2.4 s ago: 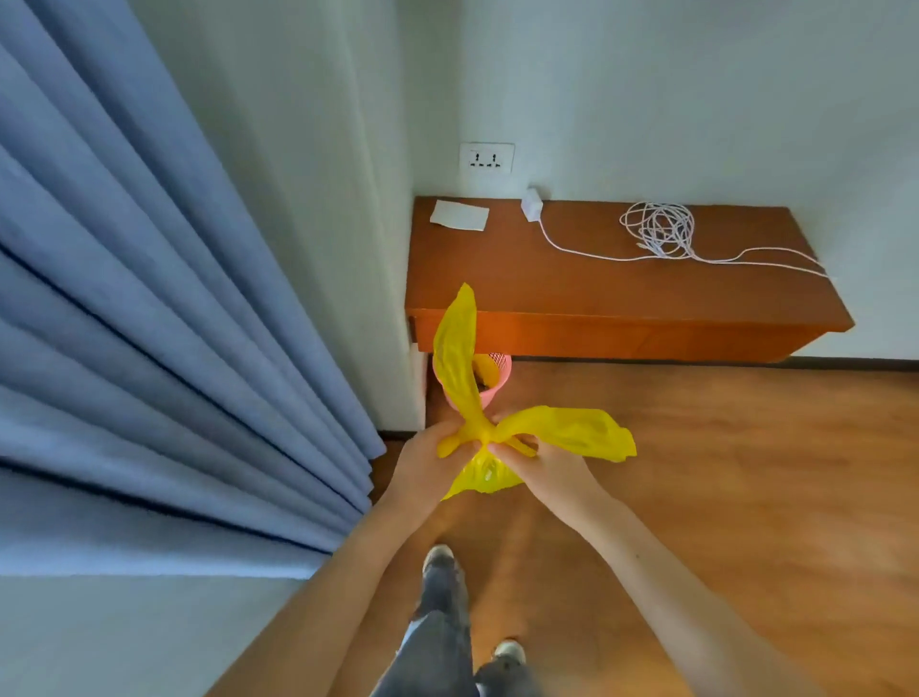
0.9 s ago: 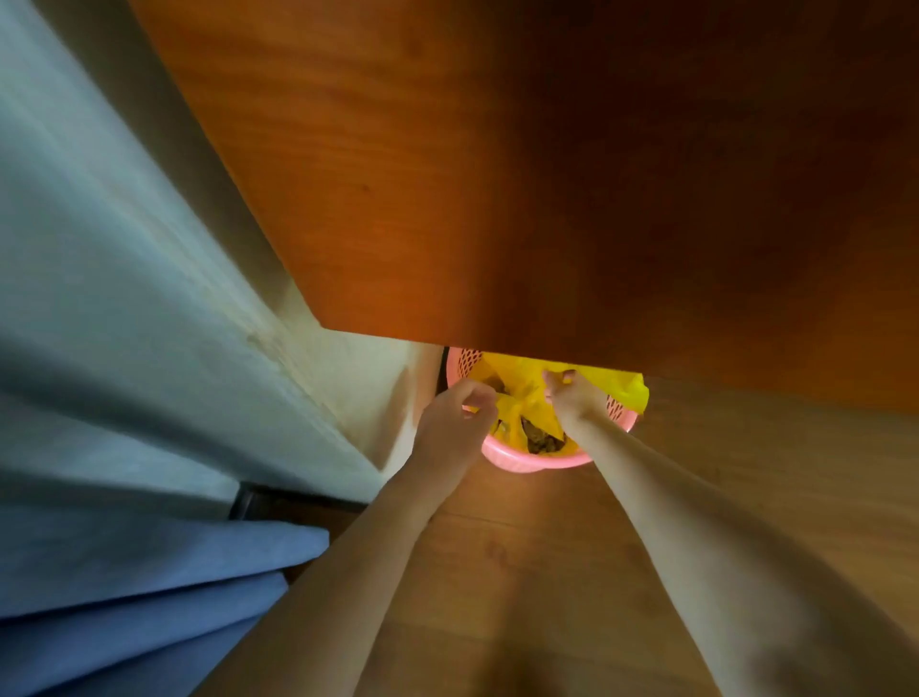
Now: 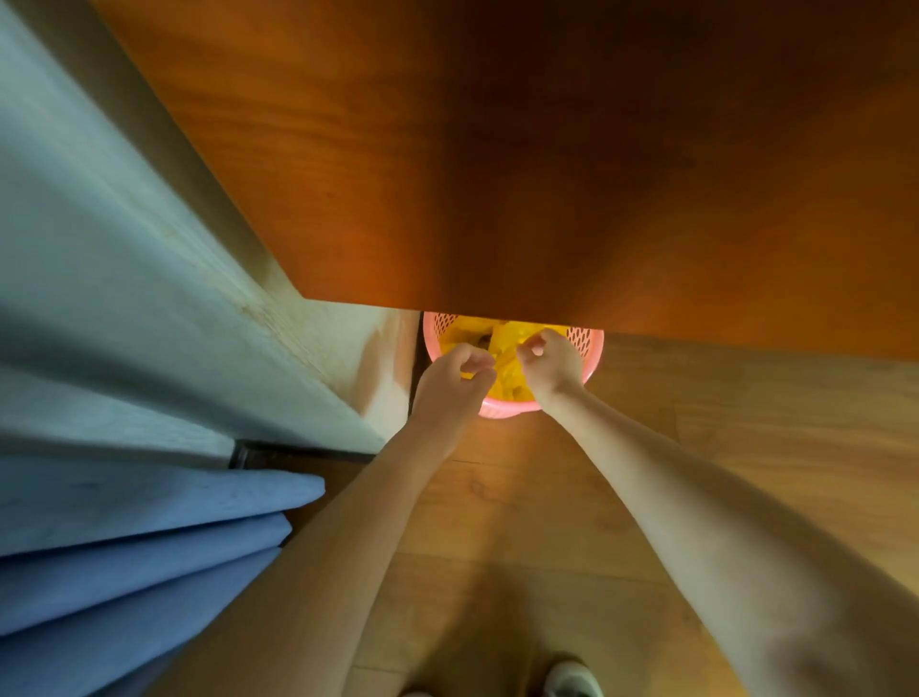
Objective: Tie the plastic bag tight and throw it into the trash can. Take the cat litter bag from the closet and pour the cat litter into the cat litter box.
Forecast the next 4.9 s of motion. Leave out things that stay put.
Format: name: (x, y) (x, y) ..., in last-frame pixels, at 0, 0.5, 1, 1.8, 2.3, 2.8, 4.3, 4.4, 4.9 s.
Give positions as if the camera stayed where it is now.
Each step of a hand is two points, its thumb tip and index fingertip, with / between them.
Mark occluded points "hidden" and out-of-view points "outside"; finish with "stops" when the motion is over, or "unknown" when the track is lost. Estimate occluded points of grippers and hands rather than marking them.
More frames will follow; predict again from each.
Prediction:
yellow plastic bag: (508, 356) (607, 381) (607, 381) hidden hidden hidden hidden hidden hidden
left hand: (490, 362)/(494, 362) (533, 461)/(534, 452) unknown
right hand: (518, 343)/(520, 351) (616, 419)/(582, 428) unknown

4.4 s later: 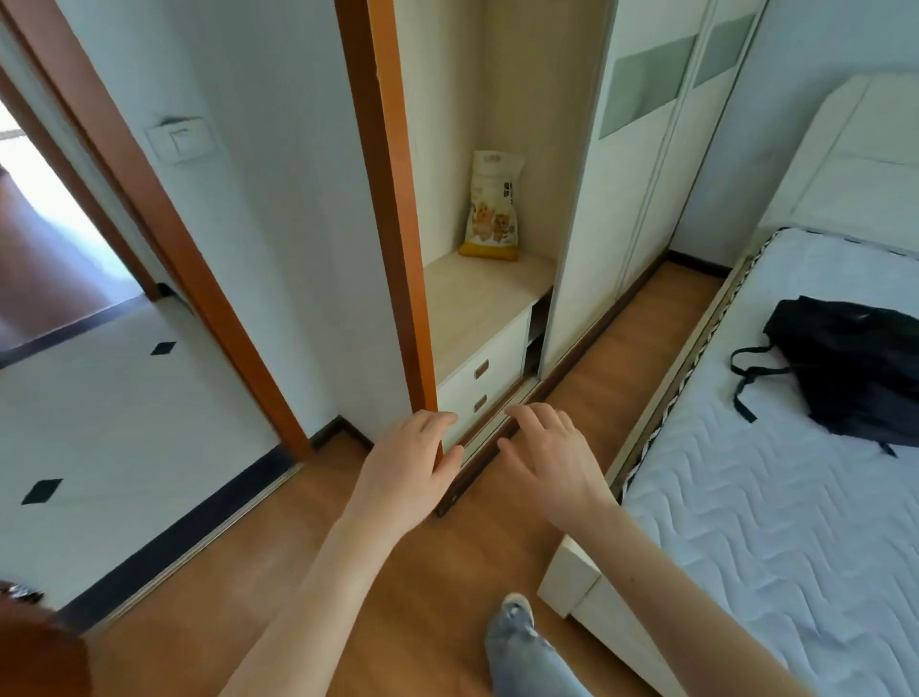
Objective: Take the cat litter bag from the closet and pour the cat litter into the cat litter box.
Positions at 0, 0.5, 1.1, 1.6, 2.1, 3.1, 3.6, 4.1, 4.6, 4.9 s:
teal and white cat litter bag: (373, 253) (373, 253) (373, 253) (373, 253) (373, 253) (362, 249) (404, 264) (430, 270) (428, 264) (437, 257)
left hand: (467, 438)/(461, 401) (515, 280)/(511, 261) (512, 245)/(506, 235) (474, 196)/(465, 190) (444, 186)/(419, 184) (426, 206)/(392, 214) (429, 221)/(407, 211) (432, 223)/(410, 211) (427, 221)/(405, 214) (447, 222)/(422, 217)
right hand: (502, 434)/(504, 404) (535, 278)/(534, 264) (537, 234)/(535, 226) (498, 186)/(493, 179) (448, 193)/(434, 184) (385, 208)/(381, 209) (439, 226)/(439, 226) (441, 243)/(408, 217) (423, 216)/(426, 222) (432, 211)/(442, 203)

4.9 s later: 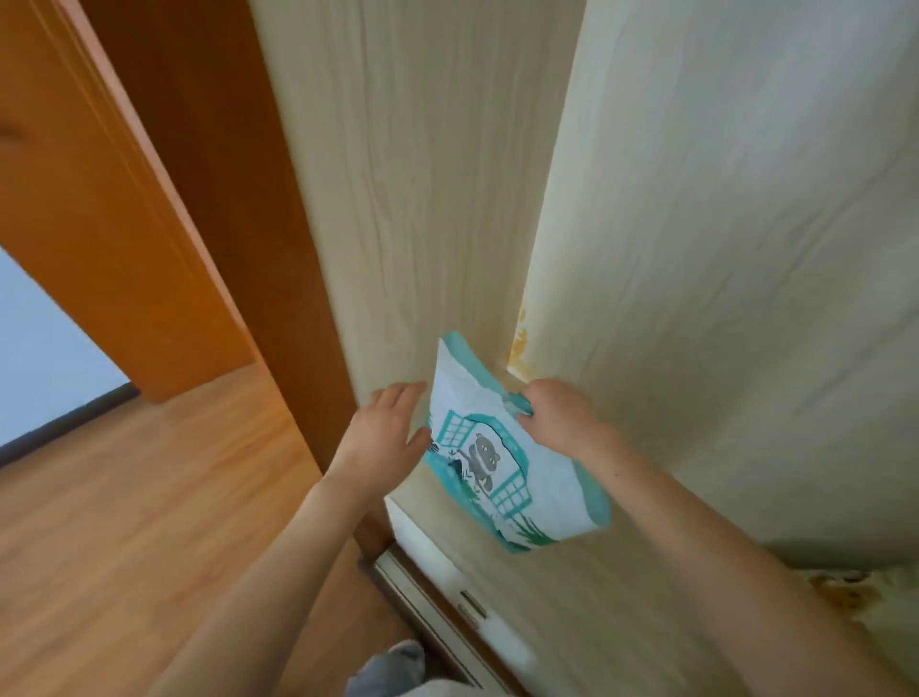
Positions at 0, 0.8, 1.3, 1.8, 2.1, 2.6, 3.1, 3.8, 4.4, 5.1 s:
teal and white cat litter bag: (491, 456) (258, 584) (0, 596) outside outside outside outside hidden hidden hidden
left hand: (429, 421)/(425, 375) (42, 626)/(15, 568) outside outside outside outside unknown
right hand: (525, 411)/(533, 421) (214, 540)/(225, 542) outside outside outside outside unknown

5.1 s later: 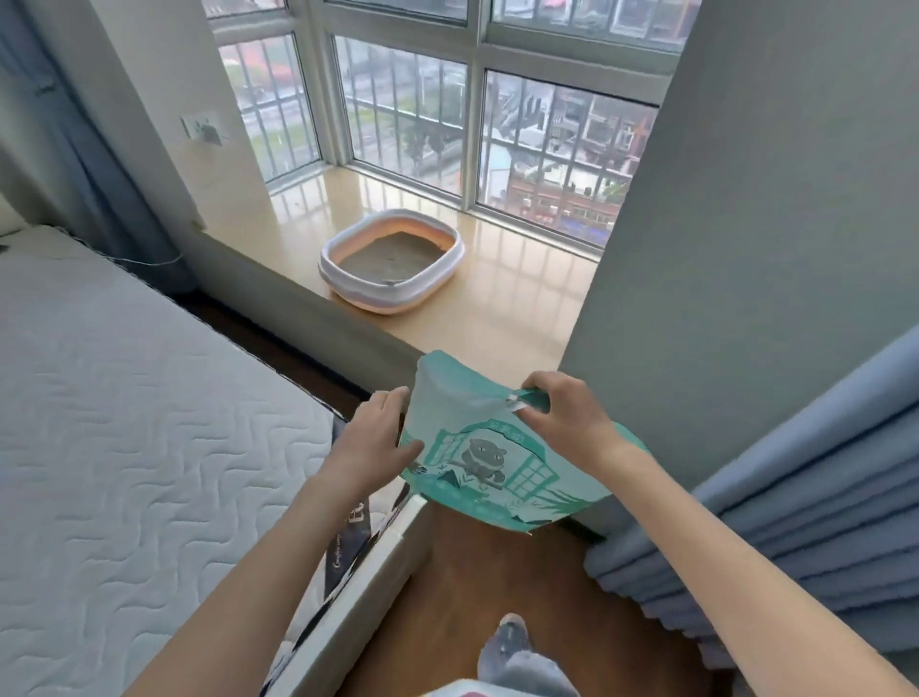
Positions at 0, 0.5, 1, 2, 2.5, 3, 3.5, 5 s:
teal and white cat litter bag: (490, 451) (493, 336) (445, 260) (388, 148) (333, 136) (323, 137) (313, 172) (328, 189)
left hand: (422, 438)/(409, 387) (432, 354)/(399, 319) (393, 279)/(366, 253) (350, 163)/(341, 168) (304, 138)/(290, 140) (296, 119)/(283, 118) (303, 146)/(293, 135) (305, 180)/(302, 187)
right hand: (517, 402)/(523, 402) (504, 298)/(507, 296) (458, 213)/(459, 210) (394, 96)/(390, 91) (364, 101)/(361, 96) (365, 110)/(368, 114) (366, 161)/(372, 167) (325, 175)/(328, 178)

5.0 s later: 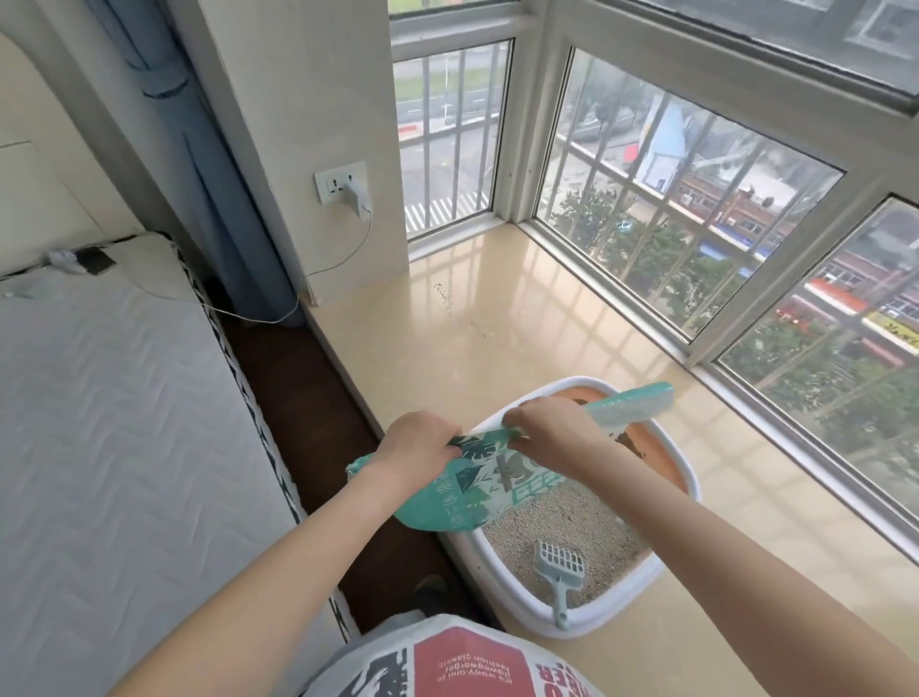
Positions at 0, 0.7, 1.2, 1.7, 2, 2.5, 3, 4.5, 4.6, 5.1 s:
teal and white cat litter bag: (503, 467) (515, 468) (523, 462) (508, 449) (523, 462) (526, 450) (542, 451) (581, 457) (585, 456) (603, 447)
left hand: (462, 438)/(453, 441) (413, 477)/(386, 401) (426, 466)/(418, 464) (450, 426)/(441, 424) (476, 415)/(464, 418) (461, 469)/(460, 449) (443, 437)/(445, 442) (502, 404)/(506, 390) (491, 405)/(498, 393) (508, 417)/(498, 364)
right hand: (506, 432)/(507, 427) (489, 433)/(491, 437) (513, 428)/(518, 432) (540, 418)/(537, 414) (530, 431)/(537, 427) (526, 421)/(534, 422) (553, 405)/(553, 403) (661, 418)/(669, 402) (664, 418)/(674, 404) (715, 427)/(719, 408)

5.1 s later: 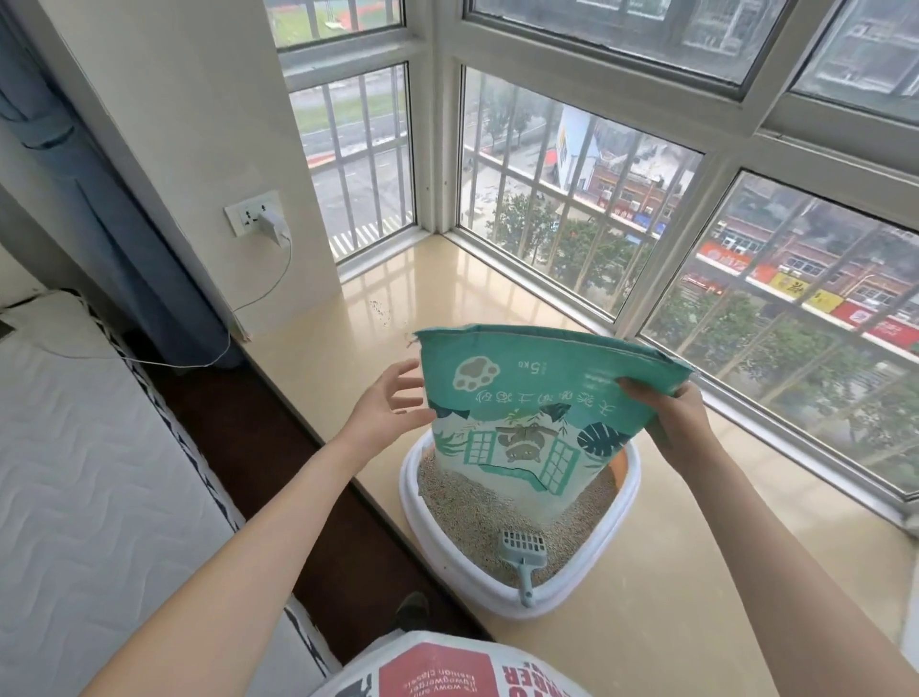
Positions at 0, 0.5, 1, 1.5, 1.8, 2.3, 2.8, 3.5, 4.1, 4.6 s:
teal and white cat litter bag: (528, 423) (530, 428) (539, 437) (530, 435) (533, 438) (537, 434) (527, 416) (522, 429) (463, 433) (484, 470)
left hand: (437, 410)/(422, 363) (443, 395)/(443, 375) (461, 411)/(456, 387) (486, 399)/(474, 380) (487, 395)/(476, 379) (475, 383)/(464, 365) (487, 377)/(475, 362) (467, 372)/(475, 313) (429, 384)/(411, 389) (449, 411)/(453, 356)
right hand: (617, 385)/(621, 369) (638, 407)/(646, 381) (624, 412)/(634, 382) (606, 413)/(611, 383) (607, 409)/(610, 381) (619, 399)/(624, 371) (585, 396)/(593, 366) (549, 383)/(554, 359) (545, 438)/(534, 394) (543, 438)/(540, 434)

